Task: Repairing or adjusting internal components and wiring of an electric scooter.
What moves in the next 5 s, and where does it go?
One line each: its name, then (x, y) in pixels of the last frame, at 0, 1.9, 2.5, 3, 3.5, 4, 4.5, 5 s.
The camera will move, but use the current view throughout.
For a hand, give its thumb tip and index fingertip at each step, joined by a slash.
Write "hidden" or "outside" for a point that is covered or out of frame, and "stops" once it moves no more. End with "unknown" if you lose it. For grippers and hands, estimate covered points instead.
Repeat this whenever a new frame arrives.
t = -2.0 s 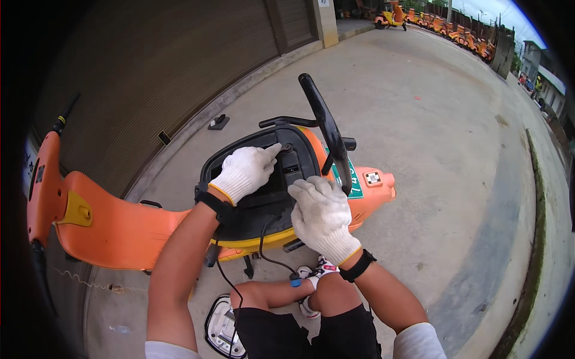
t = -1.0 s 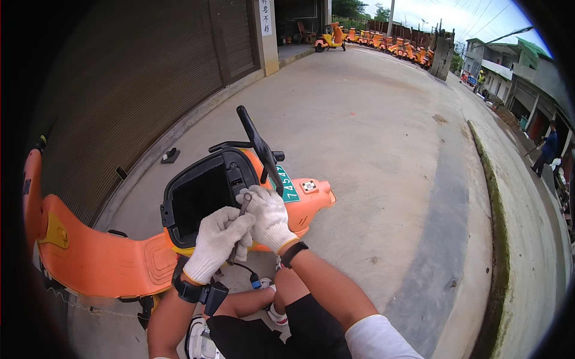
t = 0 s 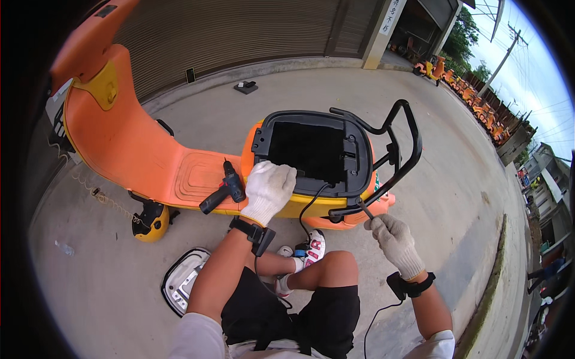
metal ring wrench: (371, 216) (365, 209) (371, 199) (367, 181) (361, 180) (360, 176) (364, 178) (362, 187)
right hand: (374, 223)/(370, 224) (363, 208)/(372, 213) (369, 209)/(375, 201) (373, 183)/(376, 191) (363, 179)/(374, 208) (361, 177)/(371, 203) (360, 181)/(360, 204) (368, 191)/(370, 211)

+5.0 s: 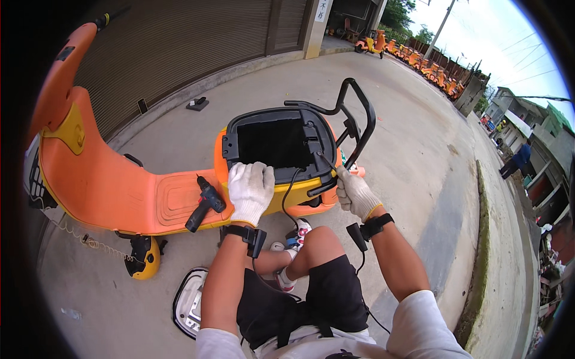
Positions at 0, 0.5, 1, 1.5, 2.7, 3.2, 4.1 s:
metal ring wrench: (332, 165) (331, 170) (352, 194) (355, 208) (326, 212) (329, 276) (391, 275)
left hand: (270, 168)/(265, 171) (274, 172)/(266, 174) (267, 171)/(262, 172) (265, 172)/(261, 169) (268, 171)/(263, 170) (261, 168)/(257, 167) (260, 173)/(254, 163)
right hand: (338, 168)/(344, 185) (338, 175)/(335, 199) (360, 201)/(350, 220) (356, 218)/(347, 225) (334, 226)/(331, 224) (340, 284)/(332, 283) (385, 277)/(374, 281)

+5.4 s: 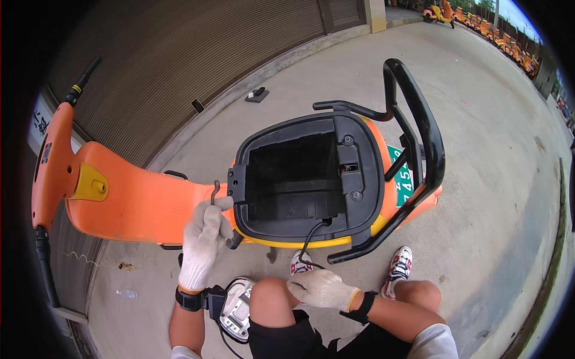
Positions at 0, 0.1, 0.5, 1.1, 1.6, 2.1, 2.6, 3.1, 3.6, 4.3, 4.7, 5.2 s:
metal ring wrench: (213, 199) (236, 177) (332, 156) (330, 140) (328, 140) (325, 138) hidden hidden hidden (332, 141) (335, 141) (328, 146)
left hand: (216, 206)/(230, 207) (233, 187)/(246, 191) (326, 155)/(313, 160) (329, 137)/(306, 152) (326, 138)/(308, 158) (330, 135)/(309, 150) (322, 129)/(308, 138) (319, 132)/(304, 140) (332, 136)/(307, 154) (334, 137)/(310, 160) (335, 138)/(312, 161) (328, 148)/(317, 165)
right hand: (293, 286)/(294, 284) (287, 288)/(291, 286) (280, 280)/(287, 279) (282, 294)/(289, 290) (283, 293)/(288, 291) (287, 291)/(292, 289) (281, 285)/(288, 283) (278, 288)/(284, 285) (283, 289)/(290, 285) (288, 289)/(293, 286) (288, 288)/(293, 286) (286, 293)/(291, 291)

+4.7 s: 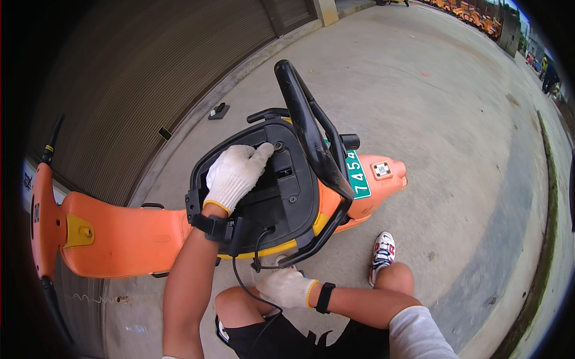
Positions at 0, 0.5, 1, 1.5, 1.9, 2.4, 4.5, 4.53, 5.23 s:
metal ring wrench: (272, 149) (267, 156) (267, 153) (268, 151) (267, 149) (268, 148) (281, 199) (281, 199) (227, 309)
left hand: (270, 147)/(256, 173) (265, 157)/(262, 175) (258, 152)/(250, 161) (261, 151)/(251, 167) (262, 155)/(252, 158) (265, 153)/(247, 159) (273, 202)/(257, 216) (273, 201)/(256, 215) (221, 306)/(229, 298)
right hand: (266, 295)/(271, 292) (266, 300)/(271, 297) (270, 298)/(273, 293) (271, 300)/(275, 296) (275, 299)/(277, 295) (273, 300)/(279, 295) (275, 300)/(278, 297) (275, 300)/(278, 297) (260, 305)/(264, 300)

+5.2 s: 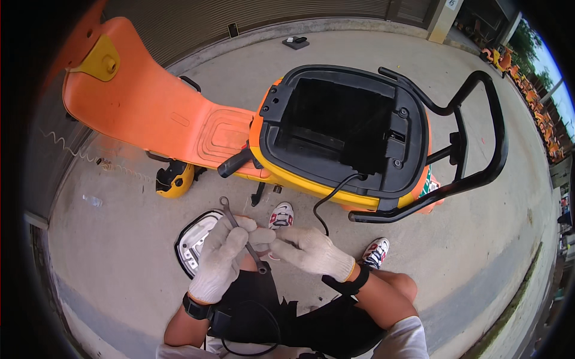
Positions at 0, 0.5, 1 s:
metal ring wrench: (243, 235) (284, 249) (314, 215)
left hand: (240, 229)/(251, 223) (269, 265)/(277, 251) (150, 280)/(156, 286)
right hand: (276, 247)/(277, 243) (299, 256)/(294, 261) (318, 221)/(311, 221)

